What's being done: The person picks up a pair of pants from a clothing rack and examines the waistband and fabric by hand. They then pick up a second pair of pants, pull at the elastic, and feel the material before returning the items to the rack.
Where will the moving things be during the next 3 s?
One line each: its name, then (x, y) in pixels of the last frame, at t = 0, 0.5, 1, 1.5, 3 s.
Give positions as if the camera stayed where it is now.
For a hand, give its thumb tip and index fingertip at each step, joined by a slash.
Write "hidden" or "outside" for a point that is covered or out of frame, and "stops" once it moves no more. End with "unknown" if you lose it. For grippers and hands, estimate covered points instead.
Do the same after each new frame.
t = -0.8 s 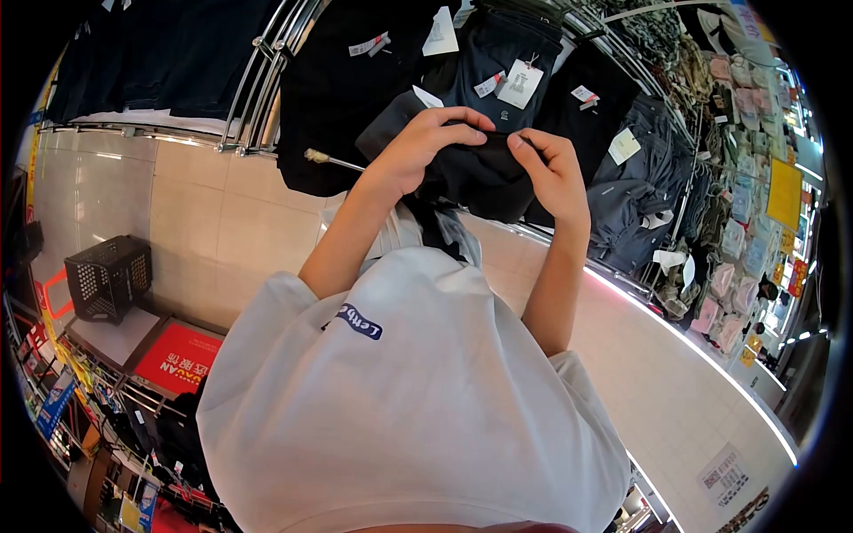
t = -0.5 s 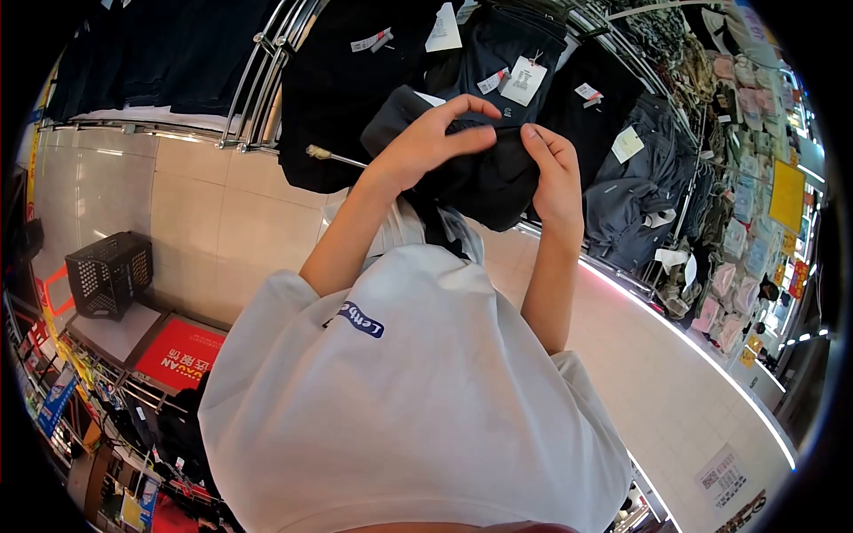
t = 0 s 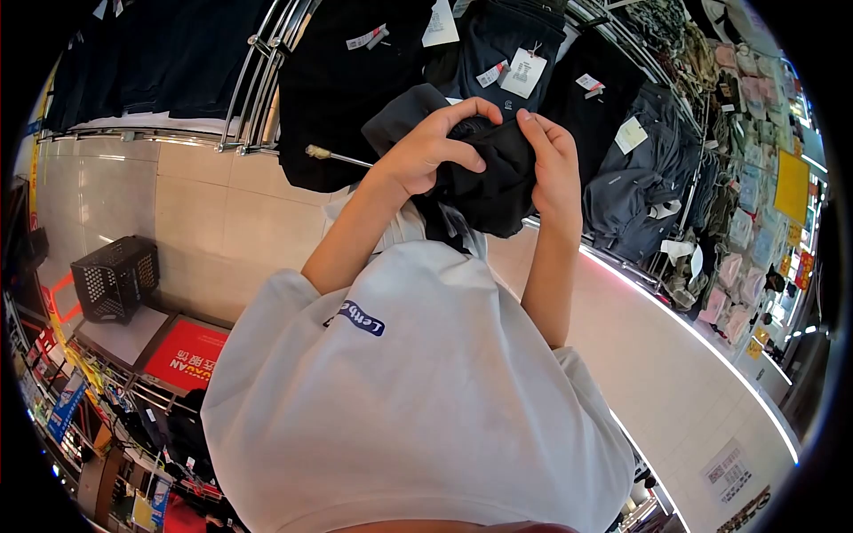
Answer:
dark gray pants: (480, 171) (481, 173) (483, 177) (477, 176) (504, 114)
left hand: (478, 168)/(495, 125) (453, 148)/(494, 110) (461, 156)/(504, 126) (500, 150)/(487, 82) (504, 190)/(531, 155)
right hand: (522, 114)/(510, 127) (515, 149)/(509, 149) (530, 135)/(514, 133) (522, 153)/(511, 152) (516, 151)/(514, 136)

